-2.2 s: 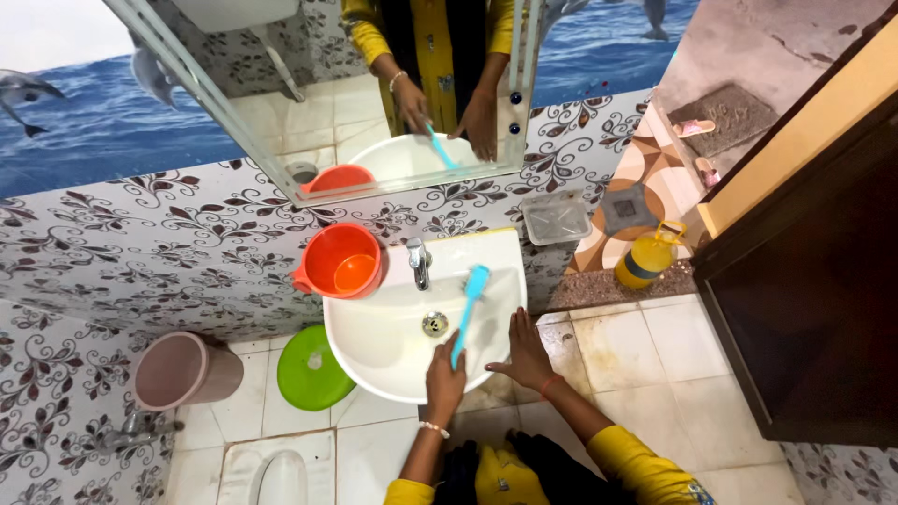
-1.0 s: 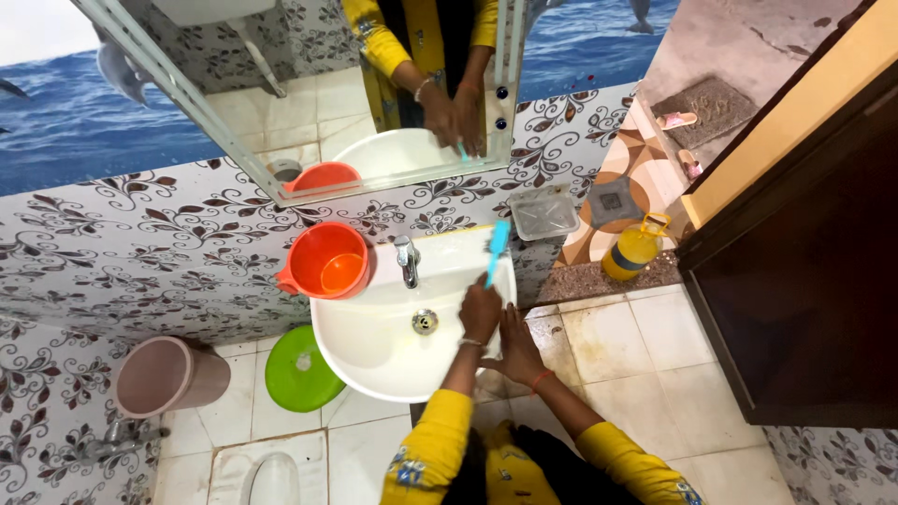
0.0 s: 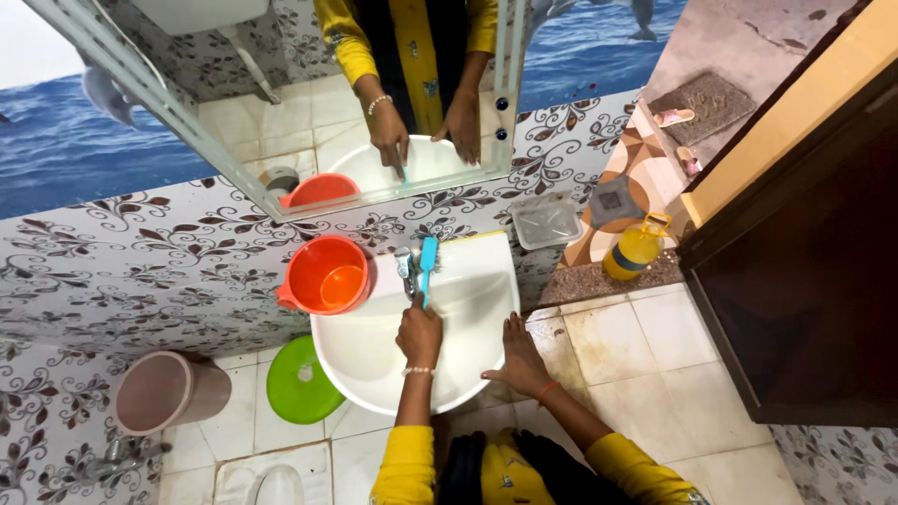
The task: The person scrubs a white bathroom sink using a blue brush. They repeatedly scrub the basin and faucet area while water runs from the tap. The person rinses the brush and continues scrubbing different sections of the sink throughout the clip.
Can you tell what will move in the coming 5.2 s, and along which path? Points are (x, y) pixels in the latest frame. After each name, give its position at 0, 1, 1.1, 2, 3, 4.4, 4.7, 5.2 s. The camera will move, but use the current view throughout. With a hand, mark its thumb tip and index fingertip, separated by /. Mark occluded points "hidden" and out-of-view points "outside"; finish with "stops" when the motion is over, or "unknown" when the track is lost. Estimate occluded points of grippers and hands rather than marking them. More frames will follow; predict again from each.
blue scrub brush: (427, 272) (468, 263) (503, 263) (427, 269) (426, 274) (500, 281) (492, 273) (504, 265)
left hand: (429, 307)/(422, 292) (465, 298)/(463, 282) (498, 298)/(496, 280) (436, 304)/(425, 292) (433, 311)/(423, 297) (497, 330)/(490, 312) (490, 313)/(483, 296) (498, 304)/(490, 288)

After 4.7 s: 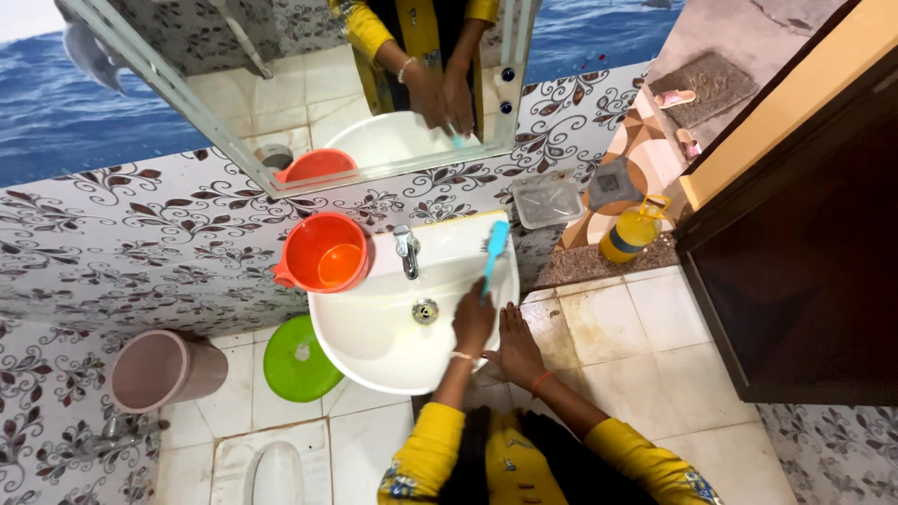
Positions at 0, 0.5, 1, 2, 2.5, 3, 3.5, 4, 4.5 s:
blue scrub brush: (492, 255) (504, 247) (472, 246) (443, 256) (489, 253) (496, 257) (475, 255) (472, 253) (448, 257)
left hand: (490, 296)/(483, 279) (498, 286)/(490, 271) (472, 285)/(466, 270) (445, 289)/(435, 276) (488, 284)/(477, 266) (490, 295)/(484, 271) (475, 289)/(475, 273) (478, 286)/(472, 268) (458, 291)/(452, 274)

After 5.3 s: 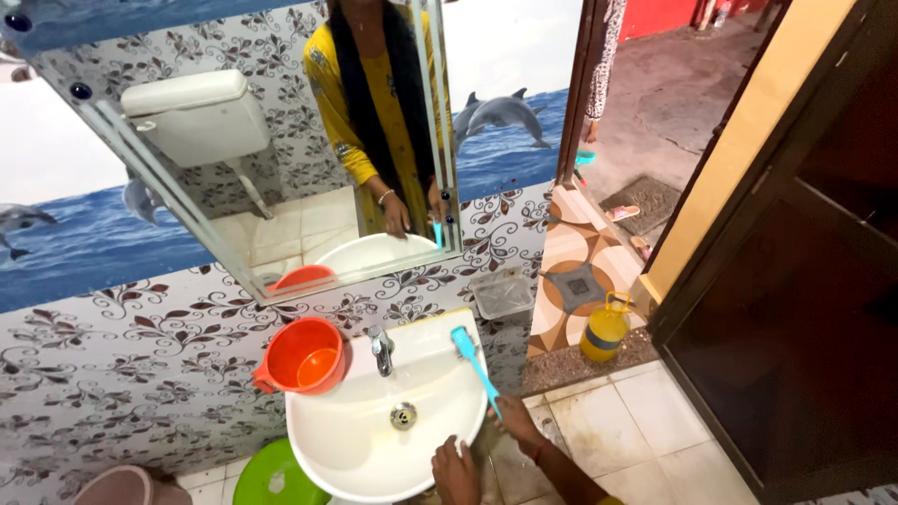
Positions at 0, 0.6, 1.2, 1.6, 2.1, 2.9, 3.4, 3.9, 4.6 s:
blue scrub brush: (476, 365) (423, 360) (412, 360) (449, 343) (462, 338) (449, 344) (469, 340) (468, 340) (481, 335)
left hand: (465, 436)/(456, 428) (446, 439)/(442, 442) (446, 441)/(443, 450) (446, 442)/(443, 453) (448, 445)/(445, 451) (450, 450)/(448, 460) stops
right hand: (490, 394)/(484, 392) (439, 389)/(437, 365) (435, 394)/(434, 374) (456, 376)/(461, 360) (469, 367)/(473, 345) (453, 386)/(460, 365) (473, 377)/(479, 355) (477, 375)/(479, 356) (487, 368)/(490, 350)

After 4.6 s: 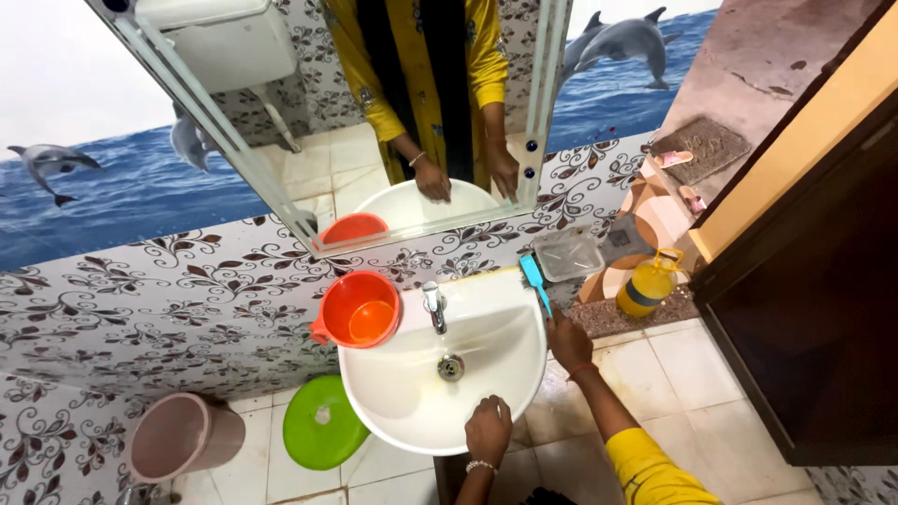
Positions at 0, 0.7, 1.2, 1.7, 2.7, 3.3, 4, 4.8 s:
blue scrub brush: (539, 288) (531, 287) (466, 306) (465, 312) (492, 318) (507, 322) (526, 318) (526, 304)
left hand: (501, 400)/(498, 408) (500, 397)/(496, 403) (500, 396)/(497, 400) (504, 403)/(493, 404) (487, 401)/(485, 395) (486, 401)/(484, 398) (487, 408)/(486, 408) (487, 412)/(484, 407)
right hand: (545, 321)/(547, 302) (535, 322)/(537, 302) (479, 341)/(481, 320) (476, 351)/(479, 328) (504, 355)/(507, 333) (517, 355)/(520, 333) (524, 351)/(533, 328) (532, 334)/(537, 314)

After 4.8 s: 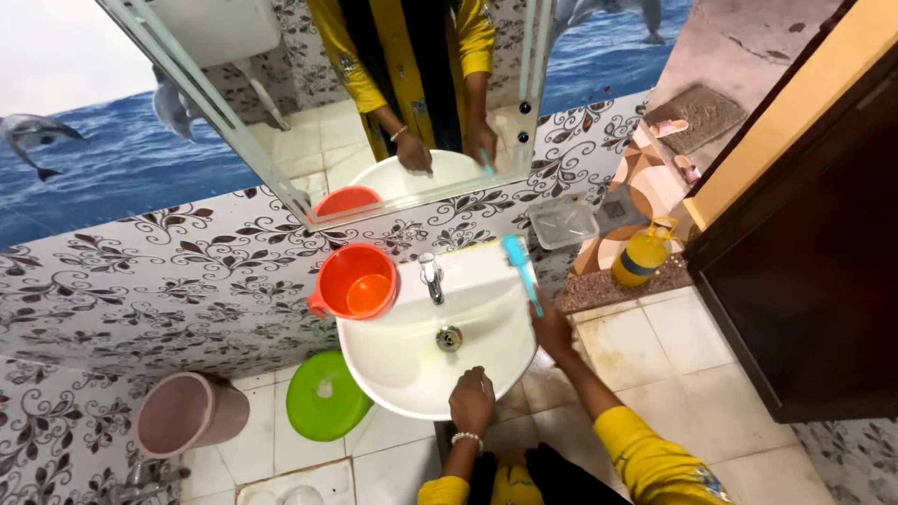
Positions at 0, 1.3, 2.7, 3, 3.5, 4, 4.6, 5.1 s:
blue scrub brush: (522, 271) (506, 260) (525, 260) (458, 283) (500, 283) (492, 292) (481, 307) (478, 300)
left hand: (484, 376)/(482, 371) (482, 371)/(481, 367) (477, 357)/(475, 350) (474, 359)/(473, 353) (473, 362)/(471, 356) (482, 366)/(479, 354) (481, 371)/(479, 371) (476, 373)/(475, 374)
right hand: (528, 300)/(532, 281) (522, 286)/(520, 269) (531, 287)/(534, 270) (478, 313)/(477, 293) (512, 313)/(513, 293) (509, 324)/(508, 303) (492, 334)/(498, 312) (488, 331)/(491, 310)

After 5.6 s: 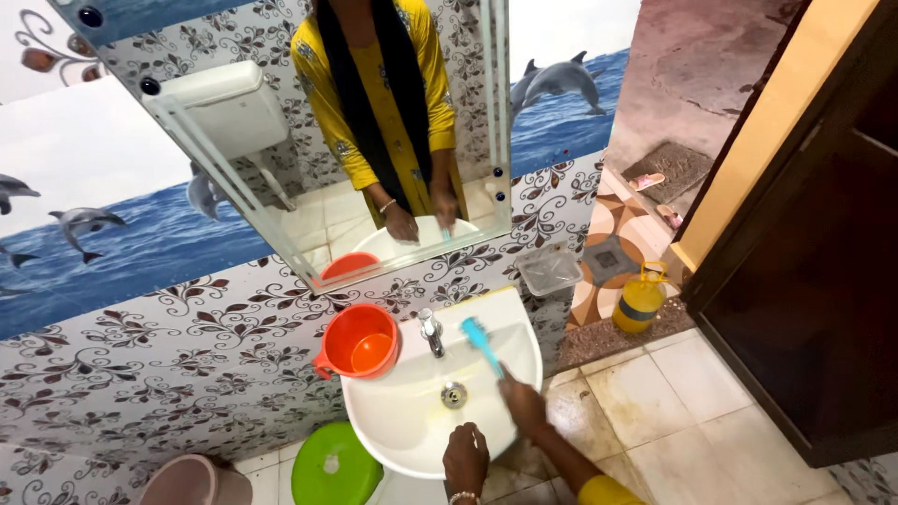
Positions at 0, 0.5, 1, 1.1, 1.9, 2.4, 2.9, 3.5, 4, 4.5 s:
blue scrub brush: (485, 349) (501, 336) (502, 335) (486, 334) (460, 333) (481, 341) (457, 332) (455, 334) (507, 315) (514, 312)
right hand: (497, 382)/(499, 361) (514, 369)/(517, 346) (516, 365)/(514, 346) (503, 363)/(503, 344) (481, 360)/(476, 341) (506, 367)/(499, 347) (479, 360)/(474, 341) (473, 364)/(469, 342) (516, 345)/(518, 323) (522, 346)/(520, 326)

